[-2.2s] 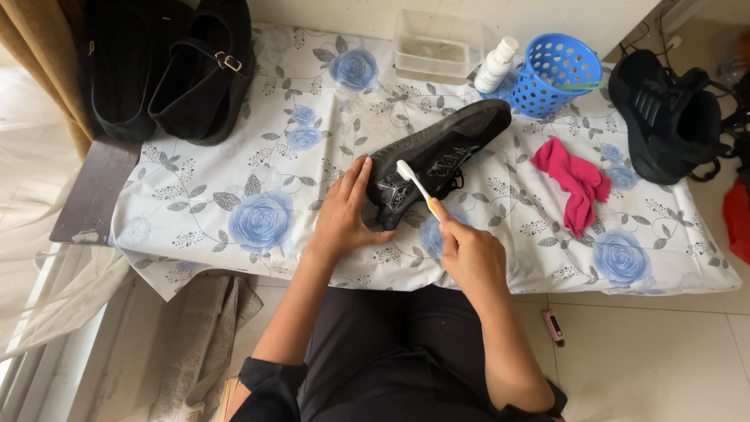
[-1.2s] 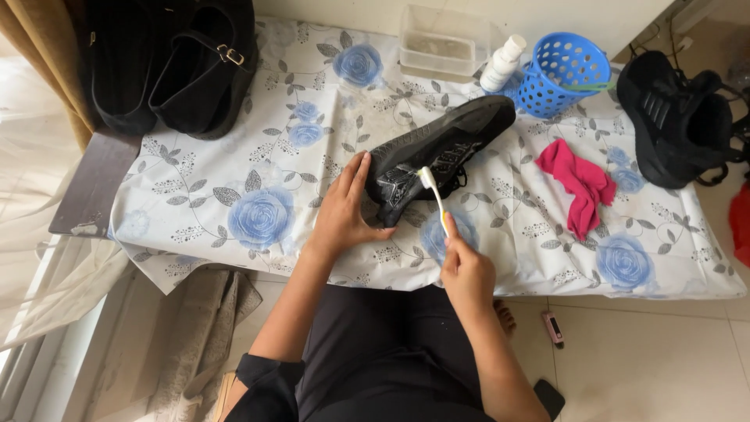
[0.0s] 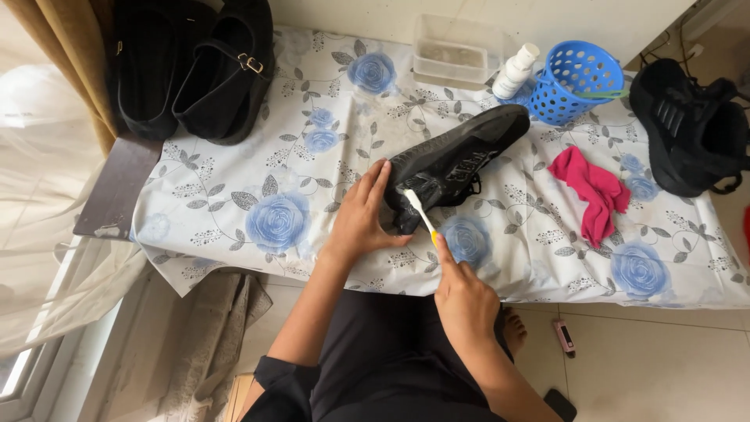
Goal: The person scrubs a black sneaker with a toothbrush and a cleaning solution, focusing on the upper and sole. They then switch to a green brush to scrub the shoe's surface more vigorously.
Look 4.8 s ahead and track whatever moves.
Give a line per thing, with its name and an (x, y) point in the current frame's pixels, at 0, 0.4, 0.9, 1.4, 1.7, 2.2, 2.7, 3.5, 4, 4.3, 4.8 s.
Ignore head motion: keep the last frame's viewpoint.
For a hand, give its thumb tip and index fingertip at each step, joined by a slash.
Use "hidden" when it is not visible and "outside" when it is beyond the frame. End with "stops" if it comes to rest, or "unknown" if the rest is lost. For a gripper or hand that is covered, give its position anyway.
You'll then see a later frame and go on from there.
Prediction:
white and yellow toothbrush: (431, 231) (431, 227) (434, 243) (438, 231) (442, 225) (428, 219) (436, 231) (448, 218) (469, 187) (482, 173) (451, 194)
right hand: (450, 271)/(437, 236) (446, 270)/(434, 232) (450, 274)/(442, 249) (453, 262)/(441, 236) (459, 260)/(445, 229) (448, 254)/(433, 222) (453, 264)/(439, 236) (455, 253)/(450, 225) (482, 220)/(474, 191) (486, 204)/(480, 172) (468, 222)/(452, 189)

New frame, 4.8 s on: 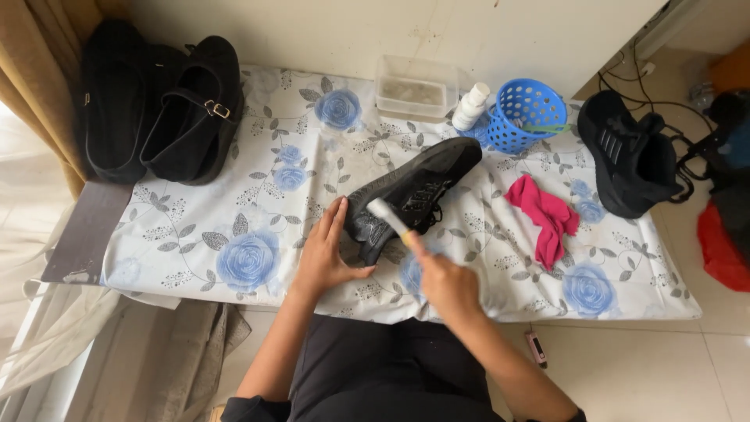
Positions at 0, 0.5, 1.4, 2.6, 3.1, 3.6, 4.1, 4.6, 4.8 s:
black sneaker: (411, 193) (410, 188) (408, 189) (404, 192) (397, 183) (386, 166) (396, 171) stops
white and yellow toothbrush: (405, 234) (400, 262) (395, 271) (454, 181) (426, 95) (448, 167) (419, 241) (405, 229) (420, 228)
left hand: (376, 272)/(347, 198) (377, 263)/(345, 198) (377, 264)/(343, 197) (379, 266)/(344, 199) (382, 250)/(359, 246) (358, 220)/(342, 203) (386, 211)/(377, 202) (387, 205)/(381, 202) (387, 204)/(381, 203)
right hand: (423, 259)/(405, 231) (417, 282)/(403, 263) (412, 290)/(401, 274) (469, 212)/(456, 187) (437, 104)/(439, 101) (455, 191)/(457, 172) (439, 255)/(431, 242) (420, 234)/(410, 222) (439, 235)/(430, 224)

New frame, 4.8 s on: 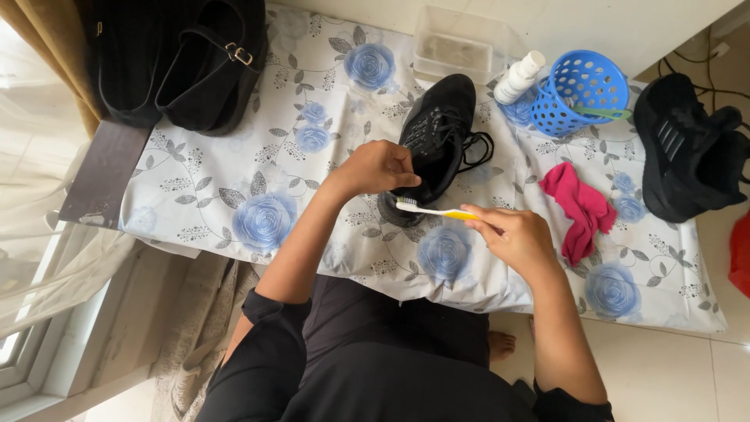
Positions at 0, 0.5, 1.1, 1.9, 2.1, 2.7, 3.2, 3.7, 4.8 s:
black sneaker: (432, 145) (430, 145) (434, 144) (444, 142) (436, 143) (437, 141) (441, 136) (426, 132) (430, 129)
white and yellow toothbrush: (451, 213) (451, 214) (452, 215) (520, 199) (488, 168) (482, 113) (505, 93) (506, 47) (449, 174)
left hand: (417, 183)/(411, 181) (417, 185)/(412, 182) (417, 183)/(413, 181) (424, 179)/(421, 172) (424, 162)/(428, 130) (416, 161)/(416, 143) (414, 149)/(410, 138) (415, 148)/(402, 127) (422, 154)/(415, 152)
right hand: (471, 223)/(462, 210) (473, 226)/(463, 211) (463, 226)/(461, 213) (526, 223)/(528, 208) (496, 193)/(493, 171) (497, 125)/(488, 120) (515, 117)/(509, 100) (514, 65)/(511, 55) (459, 207)/(446, 184)

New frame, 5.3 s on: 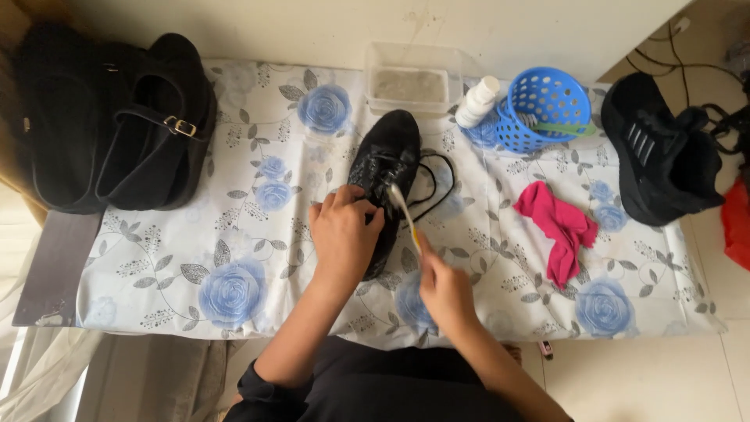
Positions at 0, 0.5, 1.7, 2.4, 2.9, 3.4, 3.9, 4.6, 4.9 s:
black sneaker: (382, 185) (383, 189) (377, 193) (379, 194) (378, 189) (378, 192) (371, 193) (362, 193) (361, 197)
white and yellow toothbrush: (414, 231) (404, 204) (446, 111) (425, 92) stops
green scrub brush: (560, 128) (560, 128) (560, 128) (560, 128) (553, 109) (425, 70) (428, 78) (452, 80) (443, 140)
left hand: (379, 211)/(371, 213) (378, 211)/(371, 215) (359, 220)/(350, 197) (360, 207)/(351, 190) (360, 218)/(364, 197) (372, 214)/(373, 203) (351, 180)/(362, 178) (406, 260)/(375, 234) (379, 254)/(371, 250)
right hand: (421, 261)/(412, 234) (416, 232)/(410, 202) (453, 137)/(445, 116) (507, 102)/(513, 84) (581, 105)/(582, 105) (450, 71)/(444, 78) (448, 78)/(446, 82) (464, 95)/(462, 96) (461, 155)/(455, 143)

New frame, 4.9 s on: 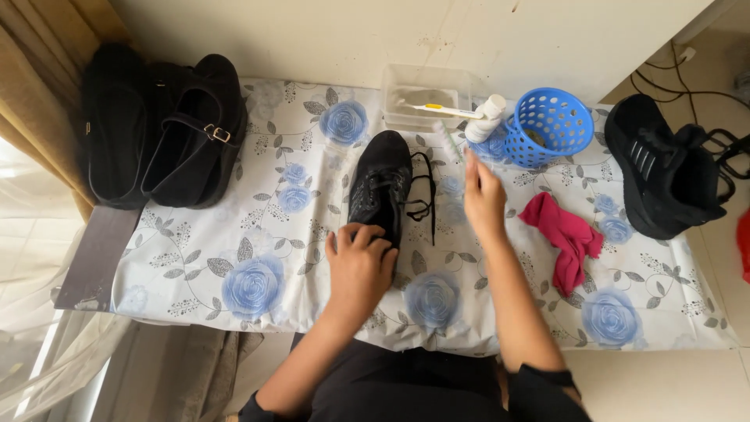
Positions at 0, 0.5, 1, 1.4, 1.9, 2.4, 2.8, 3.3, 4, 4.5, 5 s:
black sneaker: (379, 199) (358, 209) (374, 213) (385, 220) (385, 220) (381, 221) (384, 223) (388, 216) (391, 216) (398, 221) (388, 223)
green scrub brush: (455, 150) (431, 224) (381, 253) (392, 240) (402, 220) (360, 289) (361, 282) (357, 235) (356, 220) (361, 262) (389, 254)
left hand: (393, 251)/(386, 248) (335, 247)/(327, 246) (351, 243)/(347, 258) (343, 250)/(349, 267) (337, 246)/(345, 258) (337, 261)/(345, 267) (335, 263)/(346, 264) (338, 259)/(344, 267) (343, 263)/(347, 268) (343, 263)/(353, 256) (341, 254)/(343, 262)
right hand: (471, 163)/(466, 153) (440, 234)/(425, 217) (400, 273)/(388, 250) (408, 269)/(394, 245) (416, 244)/(406, 214) (389, 327)/(362, 286) (381, 319)/(365, 278) (361, 265)/(357, 225) (364, 247)/(359, 217) (378, 301)/(359, 259) (415, 280)/(394, 243)

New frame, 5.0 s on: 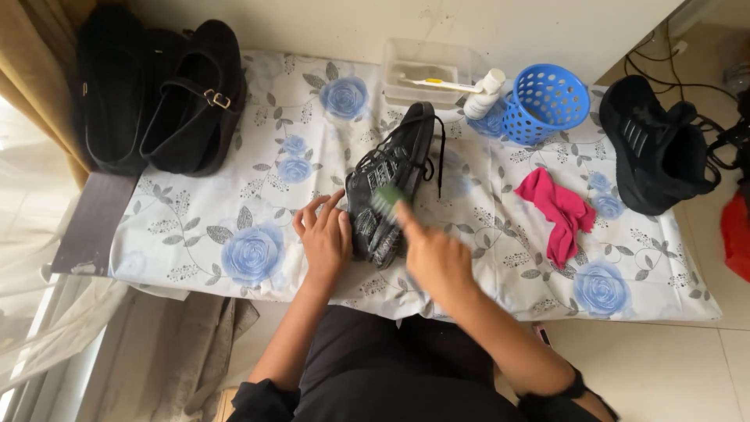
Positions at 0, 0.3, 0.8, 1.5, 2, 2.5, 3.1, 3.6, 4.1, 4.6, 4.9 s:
black sneaker: (390, 184) (396, 182) (416, 188) (420, 189) (431, 193) (417, 188) (417, 183) (424, 187) stops
green scrub brush: (393, 206) (403, 226) (442, 178) (435, 181) (459, 136) (440, 162) (421, 238) (443, 205) (440, 164) (434, 201) (444, 152)
left hand: (344, 211)/(345, 222) (360, 212)/(359, 225) (393, 219)/(387, 232) (403, 223)/(396, 236) (412, 222)/(405, 235) (385, 218)/(381, 233) (386, 221)/(382, 234) (404, 225)/(396, 239) stops
right hand: (416, 237)/(397, 201) (422, 268)/(407, 224) (443, 219)/(445, 179) (442, 216)/(435, 177) (469, 169)/(460, 138) (447, 200)/(442, 164) (431, 283)/(424, 241) (444, 246)/(445, 204) (442, 205)/(442, 167) (442, 238)/(437, 194) (444, 192)/(444, 157)

